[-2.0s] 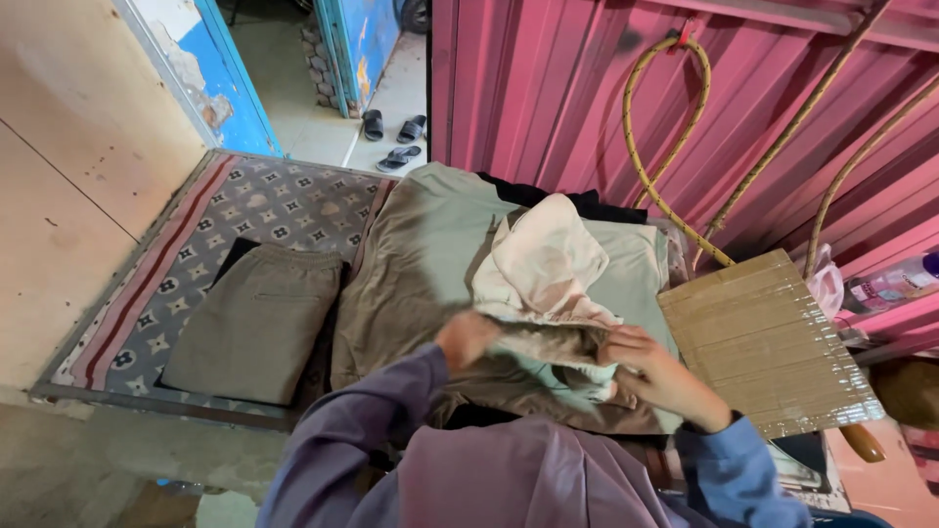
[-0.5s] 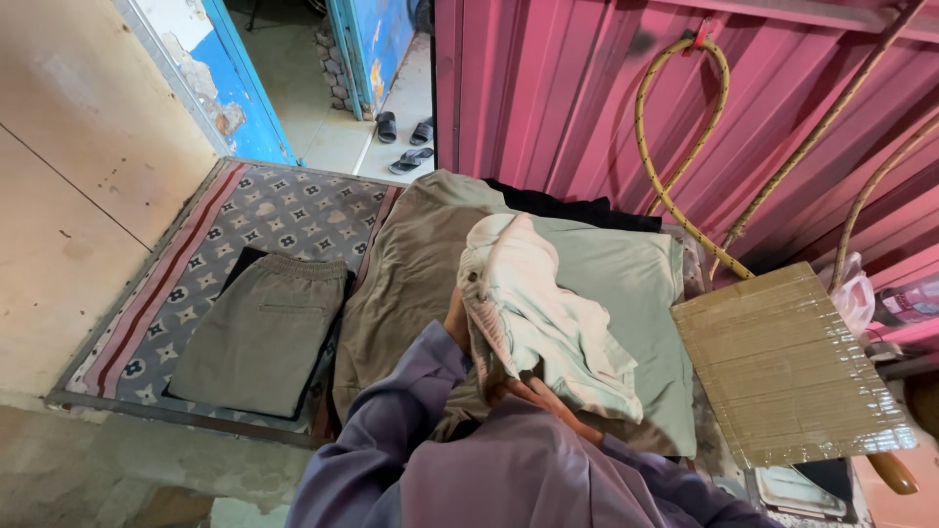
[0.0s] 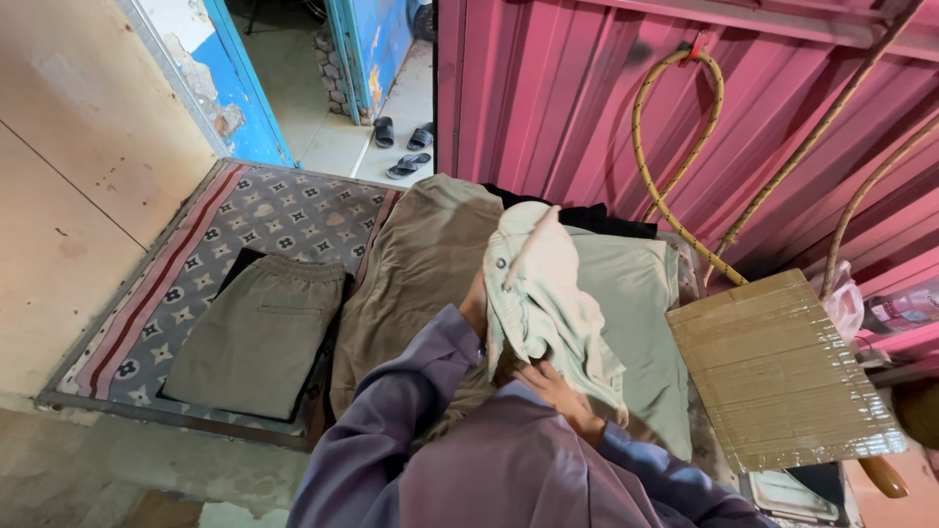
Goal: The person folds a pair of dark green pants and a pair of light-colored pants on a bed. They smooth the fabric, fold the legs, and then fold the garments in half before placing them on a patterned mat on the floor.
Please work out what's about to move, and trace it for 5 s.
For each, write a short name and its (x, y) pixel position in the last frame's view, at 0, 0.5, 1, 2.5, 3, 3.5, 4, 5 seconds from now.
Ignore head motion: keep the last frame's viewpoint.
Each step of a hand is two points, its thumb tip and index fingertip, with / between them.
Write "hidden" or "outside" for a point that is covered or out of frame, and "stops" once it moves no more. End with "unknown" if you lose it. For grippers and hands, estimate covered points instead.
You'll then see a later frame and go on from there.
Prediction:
light beige cargo shorts: (546, 301) (559, 294) (577, 271) (546, 316) (536, 332) (557, 263) (593, 218) (613, 239)
left hand: (506, 253)/(534, 248) (514, 251)/(538, 239) (466, 183)/(458, 178) (370, 367)/(347, 326) (515, 237)/(530, 205) (531, 205)/(522, 181) (509, 276)/(475, 228) (526, 311)/(508, 287)
right hand: (538, 404)/(517, 375) (530, 389)/(518, 369) (682, 242)/(695, 226) (755, 299)/(746, 269) (564, 233)/(566, 215) (586, 212)/(564, 160) (682, 125)/(672, 99) (729, 147)/(719, 112)

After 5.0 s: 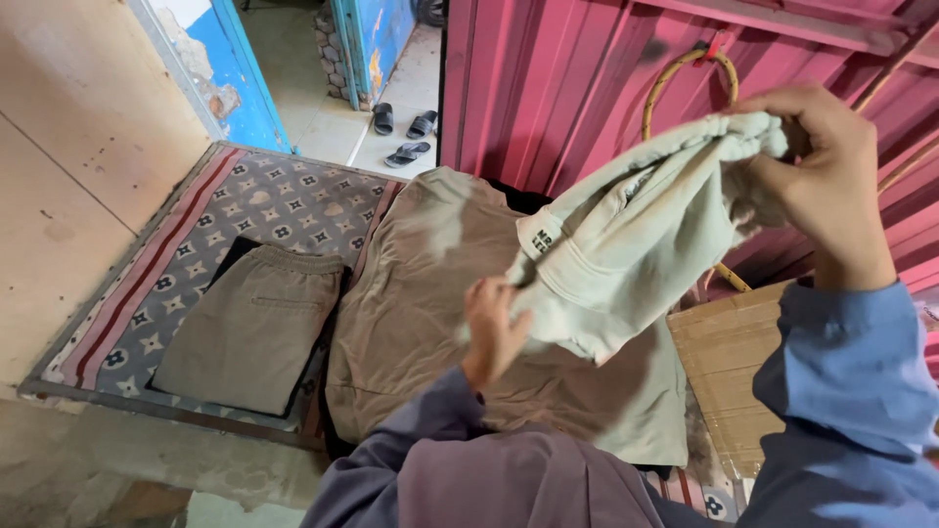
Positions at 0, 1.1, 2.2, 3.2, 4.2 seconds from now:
light beige cargo shorts: (628, 242) (528, 318) (519, 286) (515, 278) (544, 282)
left hand: (532, 312)/(515, 286) (440, 256)/(442, 252) (434, 224)/(427, 219) (488, 271)/(477, 240) (507, 304)/(500, 278)
right hand: (757, 152)/(750, 114) (609, 282)/(614, 271) (605, 277)/(607, 271) (547, 276)/(555, 248) (548, 310)/(553, 277)

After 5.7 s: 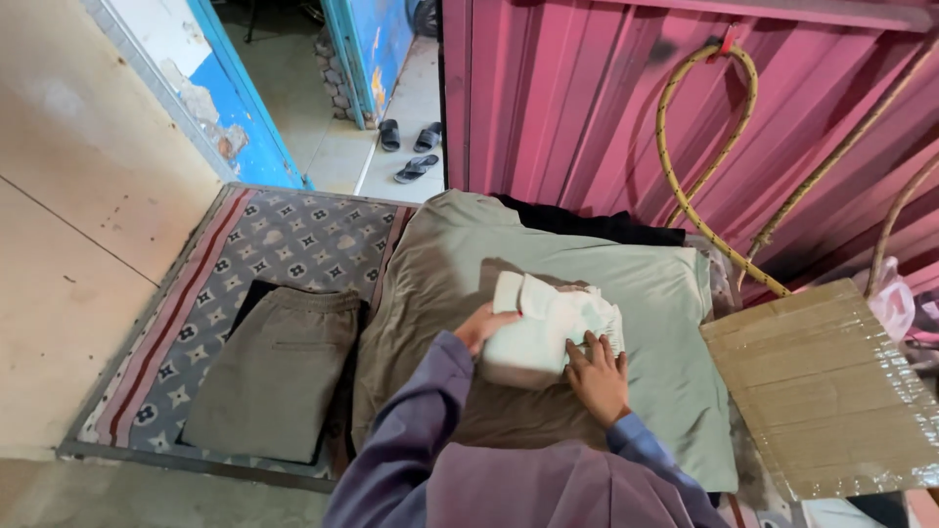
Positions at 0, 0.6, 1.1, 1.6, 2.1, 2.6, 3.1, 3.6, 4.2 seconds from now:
light beige cargo shorts: (547, 329) (504, 303) (512, 333) (527, 348) (546, 344) (529, 337) (526, 340) (531, 343) (520, 359)
left hand: (520, 316)/(527, 310) (497, 366)/(520, 353) (526, 402)/(550, 404) (476, 337)/(460, 344) (510, 345)/(494, 330) (495, 344)/(518, 340) (495, 361)/(501, 358) (489, 317)/(473, 305) (481, 319)/(478, 329)
right hand: (568, 370)/(569, 341) (556, 361)/(549, 342) (555, 369)/(541, 361) (582, 362)/(596, 344) (591, 349)/(594, 347) (557, 336)/(558, 308) (538, 351)/(546, 322) (538, 355)/(546, 324) (578, 376)/(560, 372)

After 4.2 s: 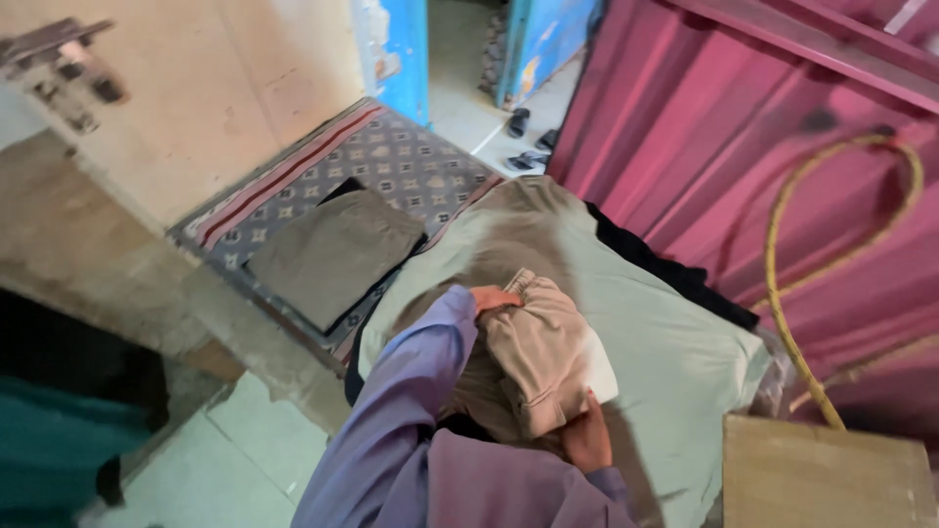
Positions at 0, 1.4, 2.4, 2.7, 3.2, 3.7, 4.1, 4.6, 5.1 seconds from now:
light beige cargo shorts: (543, 352) (334, 228) (323, 220) (321, 221) (326, 222) (328, 226) (333, 232) stops
left hand: (525, 301)/(518, 310) (267, 250)/(266, 256) (285, 249)/(243, 255) (281, 252)/(230, 244) (277, 261)/(241, 264) (263, 255)/(222, 259) (261, 221)/(273, 235) (336, 167)/(345, 190) (328, 183)/(336, 190)
right hand: (591, 390)/(575, 381) (362, 186)/(367, 195) (382, 223)/(387, 191) (391, 218)/(392, 200) (386, 176)/(378, 190) (371, 198)/(364, 195) (371, 198)/(366, 197) (371, 193)/(365, 200) (358, 199)/(354, 209)

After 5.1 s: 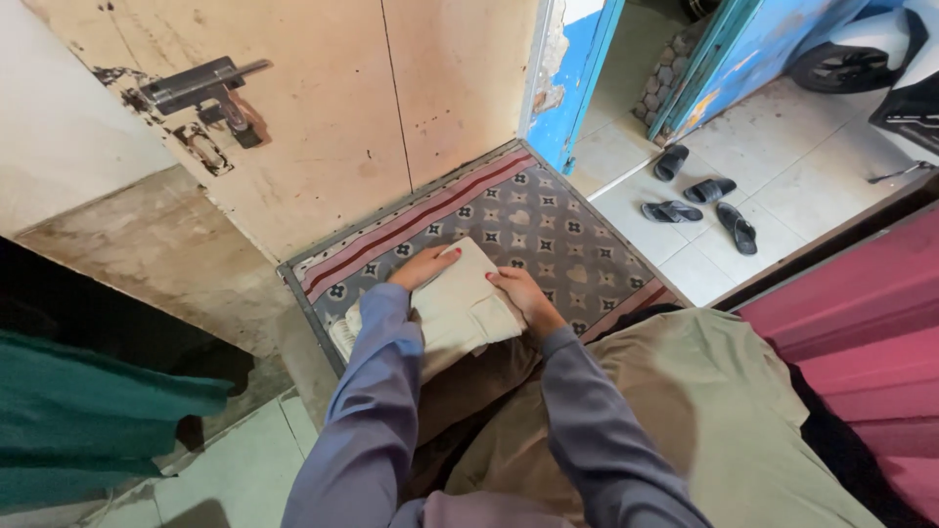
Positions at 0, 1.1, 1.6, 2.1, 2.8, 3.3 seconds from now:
left hand: (459, 253)/(462, 253) (446, 264)/(450, 267) (460, 248)/(458, 254) (457, 250)/(467, 248) (459, 245)/(466, 244) (475, 245)/(476, 239)
right hand: (487, 277)/(479, 284) (482, 247)/(482, 243) (516, 337)/(503, 316) (503, 325)/(506, 301) (515, 311)/(507, 296) (517, 306)/(508, 296)

